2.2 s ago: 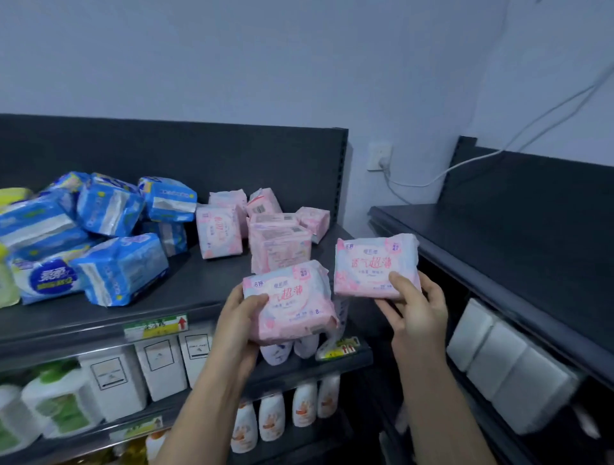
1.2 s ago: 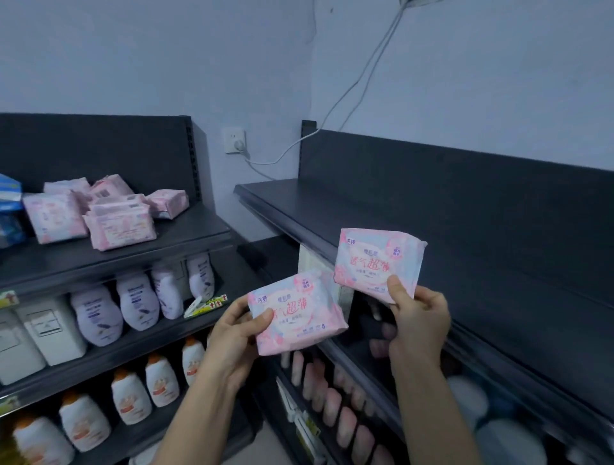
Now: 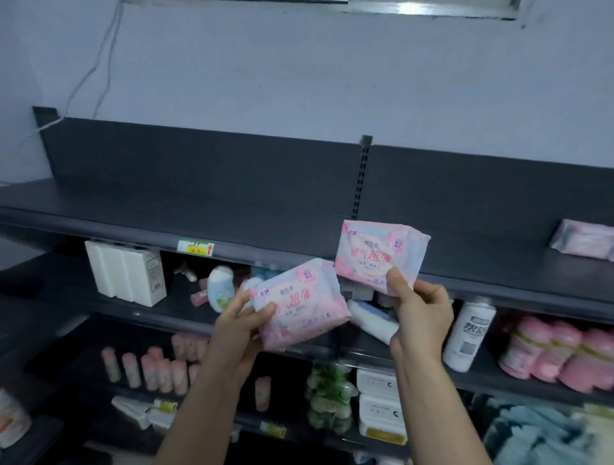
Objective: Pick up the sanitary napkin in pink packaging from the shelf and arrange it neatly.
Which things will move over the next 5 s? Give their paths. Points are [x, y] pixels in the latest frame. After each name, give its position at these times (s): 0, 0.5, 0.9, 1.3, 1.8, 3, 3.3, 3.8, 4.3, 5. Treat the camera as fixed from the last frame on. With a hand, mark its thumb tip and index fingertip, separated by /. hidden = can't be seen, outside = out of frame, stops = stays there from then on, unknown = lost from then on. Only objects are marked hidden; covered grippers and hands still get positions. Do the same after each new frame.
pink sanitary napkin pack: [300, 304] [435, 308] [519, 305] [560, 279] [558, 250] [532, 255] [533, 255] [536, 247] [536, 247] hidden
pink sanitary napkin pack: [381, 256] [606, 288] outside outside outside outside outside outside hidden hidden
left hand: [276, 310]/[273, 295] [463, 319]/[455, 303] [581, 313]/[576, 298] outside/[612, 265] outside/[605, 231] [592, 247]/[586, 230] [598, 251]/[584, 228] [572, 258]/[555, 234] [525, 309]/[502, 284] outside/[303, 441]
right hand: [392, 269]/[410, 283] [609, 304]/outside outside outside outside outside outside [605, 260]/[593, 235] [549, 292]/[524, 263] [394, 365]/[370, 337]

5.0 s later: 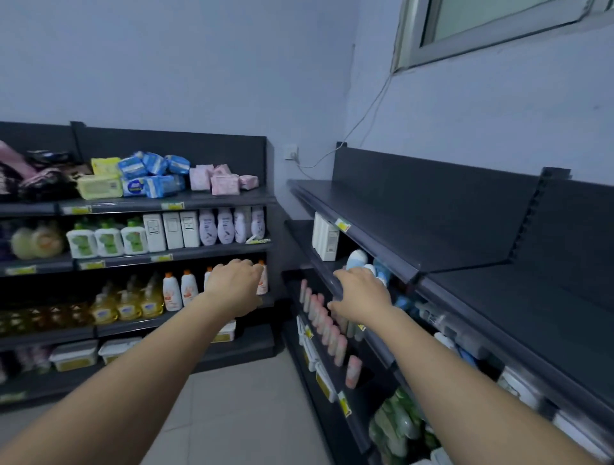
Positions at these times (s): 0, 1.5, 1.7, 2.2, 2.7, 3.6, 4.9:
pink sanitary napkin pack: [225, 185] [225, 185] [225, 185] [225, 185] [227, 186] [216, 186] [201, 185]
left hand: [262, 293]/[258, 268] [217, 207]/[213, 199] [213, 199]/[209, 191] [213, 196]/[209, 189] [220, 172]/[212, 176] [209, 188]/[208, 183] [197, 185]/[193, 184]
right hand: [328, 295]/[337, 280] [245, 208]/[249, 198] [239, 198]/[242, 190] [231, 192]/[235, 184] [233, 175]/[236, 179] [231, 183]/[233, 173] [225, 180]/[228, 181]

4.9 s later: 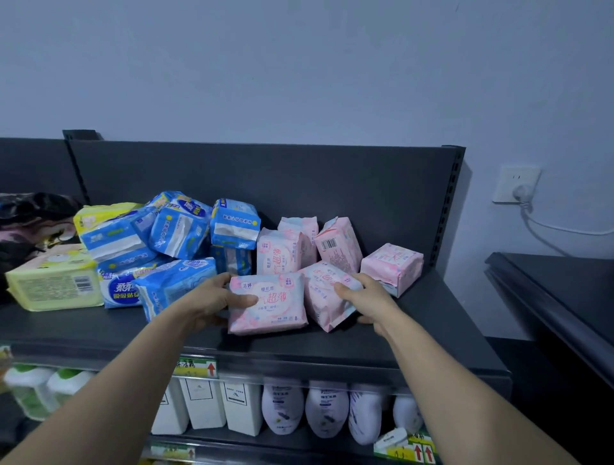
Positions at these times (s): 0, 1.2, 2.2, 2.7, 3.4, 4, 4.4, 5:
pink sanitary napkin pack: [268, 303] [371, 346] hidden hidden hidden hidden hidden hidden
pink sanitary napkin pack: [329, 293] [494, 361] hidden hidden hidden hidden hidden hidden
left hand: [257, 304]/[251, 288] [350, 338]/[349, 312] unknown
right hand: [335, 282]/[344, 278] [501, 362]/[552, 372] unknown

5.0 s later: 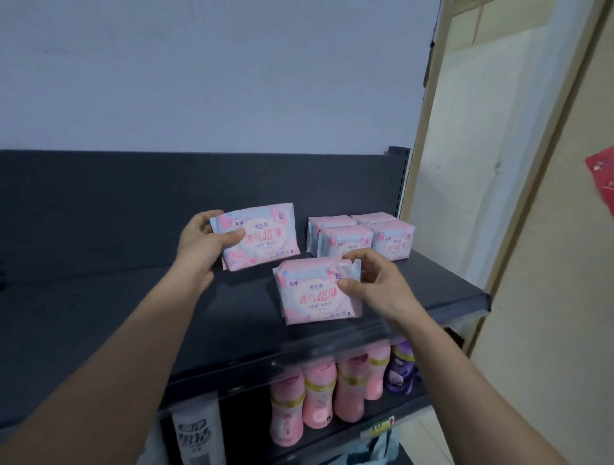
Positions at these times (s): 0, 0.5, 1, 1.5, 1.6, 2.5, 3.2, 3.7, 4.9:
pink sanitary napkin pack: [255, 236] [273, 234] [274, 234] [279, 230] [273, 229] [273, 229] hidden hidden hidden
pink sanitary napkin pack: [319, 290] [303, 262] [298, 249] [301, 248] [300, 249] [293, 260] hidden hidden hidden
left hand: [242, 233]/[227, 216] [268, 235]/[259, 218] [260, 237]/[261, 224] [290, 260]/[278, 226] [286, 262]/[275, 228] outside unknown
right hand: [338, 282]/[342, 263] [318, 256]/[317, 245] [313, 249]/[312, 244] [314, 242]/[314, 236] [311, 249]/[312, 237] [43, 388]/[20, 348] unknown

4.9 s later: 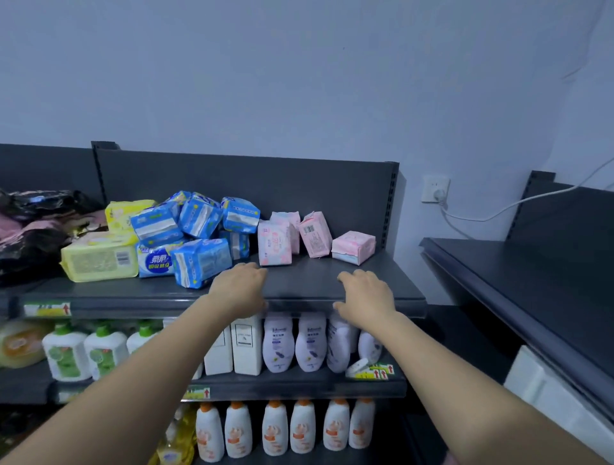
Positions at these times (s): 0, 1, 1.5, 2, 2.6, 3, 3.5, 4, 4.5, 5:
pink sanitary napkin pack: [274, 244] [277, 240] [294, 240] [278, 255] [276, 261] [276, 255] [307, 255] [365, 286] [516, 388] hidden
pink sanitary napkin pack: [353, 247] [354, 242] [349, 234] [324, 255] [317, 255] [329, 238] [364, 258] [441, 295] outside hidden
left hand: [267, 299]/[262, 278] [282, 246]/[260, 240] [300, 249]/[285, 238] [278, 255]/[272, 239] [277, 264]/[251, 250] [274, 252]/[265, 250] [300, 248]/[292, 249] [359, 276]/[345, 275] [496, 359]/[475, 350] unknown
right hand: [332, 300]/[341, 277] [360, 255]/[360, 241] [362, 228]/[361, 230] [329, 227]/[331, 230] [315, 277]/[324, 256] [335, 241]/[355, 234] [377, 258]/[389, 250] [459, 297]/[487, 289] outside unknown

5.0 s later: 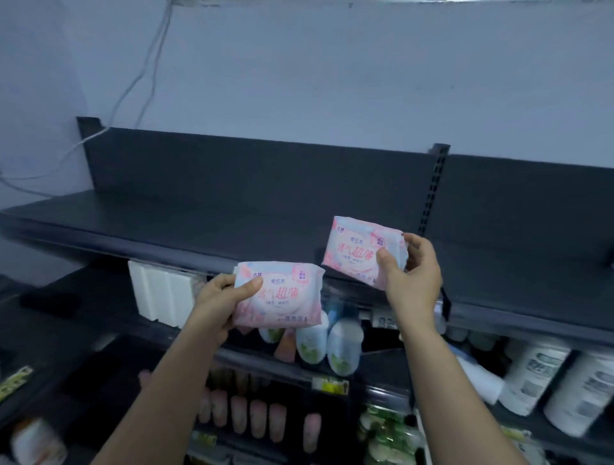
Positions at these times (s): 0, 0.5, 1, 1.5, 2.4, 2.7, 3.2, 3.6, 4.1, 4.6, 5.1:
pink sanitary napkin pack: [278, 294] [409, 303] [526, 295] [598, 280] [605, 289] [599, 289] [594, 286] [612, 280] [612, 280] hidden hidden
pink sanitary napkin pack: [364, 252] [590, 297] outside outside outside outside outside outside hidden hidden hidden
left hand: [266, 282]/[252, 284] [435, 294]/[422, 295] [582, 279]/[565, 278] outside outside outside outside outside [555, 356]/[533, 327] outside outside
right hand: [382, 248]/[398, 235] [607, 293]/outside outside outside outside outside outside outside [598, 335]/[572, 297] [438, 417]/[408, 363] [254, 444]/[233, 388]

